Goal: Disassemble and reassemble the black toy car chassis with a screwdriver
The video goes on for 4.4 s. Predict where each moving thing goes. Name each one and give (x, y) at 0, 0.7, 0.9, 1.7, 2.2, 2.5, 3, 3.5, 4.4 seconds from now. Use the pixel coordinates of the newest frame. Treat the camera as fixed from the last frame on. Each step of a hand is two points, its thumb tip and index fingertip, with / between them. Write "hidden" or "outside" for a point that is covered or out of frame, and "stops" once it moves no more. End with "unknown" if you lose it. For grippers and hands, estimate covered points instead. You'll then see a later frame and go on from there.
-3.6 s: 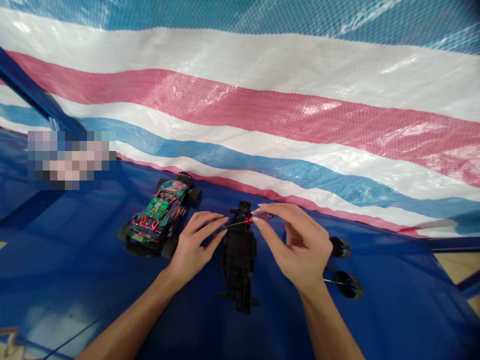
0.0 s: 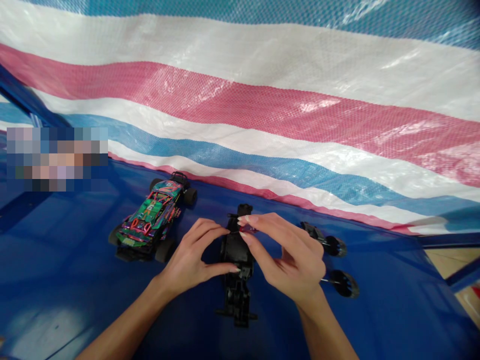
small screwdriver with red-purple handle: (245, 228) (239, 221) (238, 220) (238, 220) (237, 220) (235, 221) (235, 225) (238, 230) (238, 230)
right hand: (248, 234)/(244, 220) (241, 225)/(232, 212) (243, 223)/(235, 207) (242, 219)/(232, 201) (238, 219)/(230, 206) (239, 221)/(227, 203) (235, 223)/(226, 210) (232, 226)/(229, 218) (233, 226)/(225, 214)

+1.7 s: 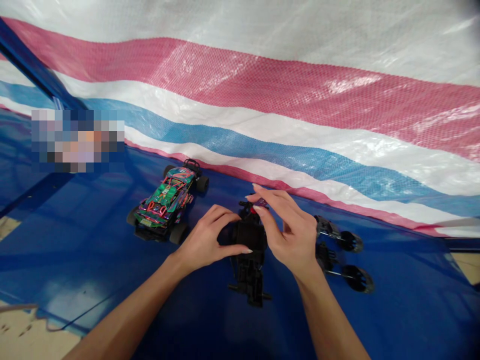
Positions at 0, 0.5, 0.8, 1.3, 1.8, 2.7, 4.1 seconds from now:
small screwdriver with red-purple handle: (255, 206) (253, 206) (252, 207) (252, 211) (255, 216) (254, 216) (252, 210)
right hand: (258, 206)/(251, 186) (254, 206)/(248, 192) (255, 208)/(245, 188) (251, 210)/(243, 196) (248, 212)/(245, 203) (249, 212)/(242, 199) (252, 212)/(241, 196)

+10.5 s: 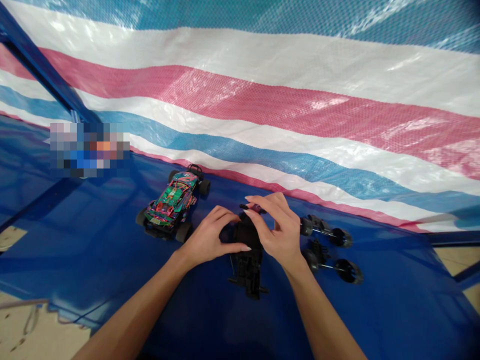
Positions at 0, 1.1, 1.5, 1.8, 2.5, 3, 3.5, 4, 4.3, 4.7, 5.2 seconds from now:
small screwdriver with red-purple handle: (251, 208) (253, 206) (255, 209) (254, 209) (252, 205) (256, 209) (255, 209) (256, 209) (255, 207) (262, 209) (243, 212)
left hand: (249, 251)/(243, 224) (248, 250)/(243, 224) (249, 249)/(243, 225) (248, 250)/(242, 224) (248, 250)/(242, 225) (248, 249)/(241, 226) (248, 248)/(241, 225) (248, 248)/(241, 226) (247, 248)/(241, 226) (247, 246)/(240, 224) (245, 242)/(236, 213)
right hand: (252, 209)/(244, 197) (249, 209)/(244, 194) (249, 207)/(245, 197) (251, 206)/(247, 196) (255, 207)/(247, 189) (251, 209)/(247, 197) (251, 209)/(247, 197) (251, 209)/(248, 195) (253, 210)/(248, 196) (259, 208)/(262, 193) (240, 214)/(235, 206)

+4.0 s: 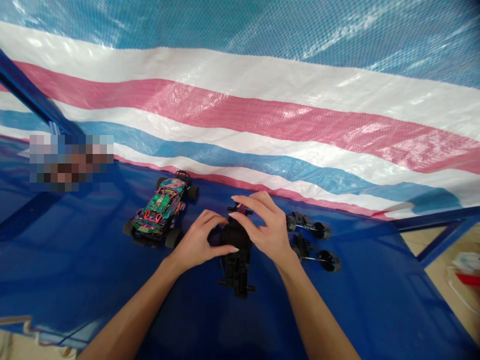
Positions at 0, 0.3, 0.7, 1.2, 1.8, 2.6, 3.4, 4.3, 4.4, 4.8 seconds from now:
small screwdriver with red-purple handle: (239, 210) (239, 208) (244, 210) (228, 214) (229, 212) (233, 209) (252, 206) (265, 208) (263, 210) (263, 213)
black toy car chassis: (236, 249) (236, 249) (238, 247) (238, 249) (236, 249) (238, 243) (238, 243) (234, 238) stops
left hand: (236, 248)/(229, 227) (236, 248)/(229, 227) (235, 246)/(228, 226) (234, 243)/(225, 215) (225, 236)/(224, 218) (216, 226)/(222, 215) (216, 225)/(223, 216) (225, 237)/(225, 236) (224, 236)/(223, 236) (233, 234)/(239, 227)
right hand: (236, 210)/(231, 198) (237, 211)/(231, 199) (241, 209)/(242, 195) (226, 216)/(221, 208) (227, 215)/(222, 207) (233, 211)/(229, 203) (254, 204)/(256, 191) (267, 204)/(276, 185) (265, 205)/(271, 188) (265, 209)/(269, 194)

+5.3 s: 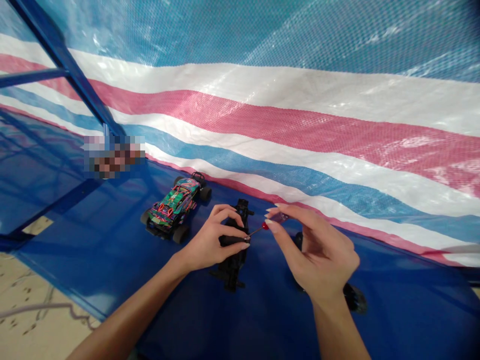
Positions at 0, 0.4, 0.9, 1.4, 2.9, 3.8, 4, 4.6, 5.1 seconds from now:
small screwdriver with red-purple handle: (266, 225) (263, 226) (265, 226) (274, 216) (270, 215) (271, 227) (270, 236) (248, 240) (242, 240)
left hand: (247, 245)/(252, 241) (245, 243)/(249, 241) (247, 242)/(248, 242) (242, 236)/(244, 236) (237, 233)/(244, 233) (230, 241)/(238, 236) (234, 272)/(244, 249) (227, 264)/(241, 247) (226, 251)/(238, 244)
right hand: (269, 224)/(277, 207) (266, 225)/(274, 209) (268, 226)/(276, 210) (279, 205)/(295, 199) (275, 204)/(286, 200) (267, 229)/(273, 210) (264, 240)/(264, 224) (242, 245)/(237, 233) (238, 246)/(232, 234)

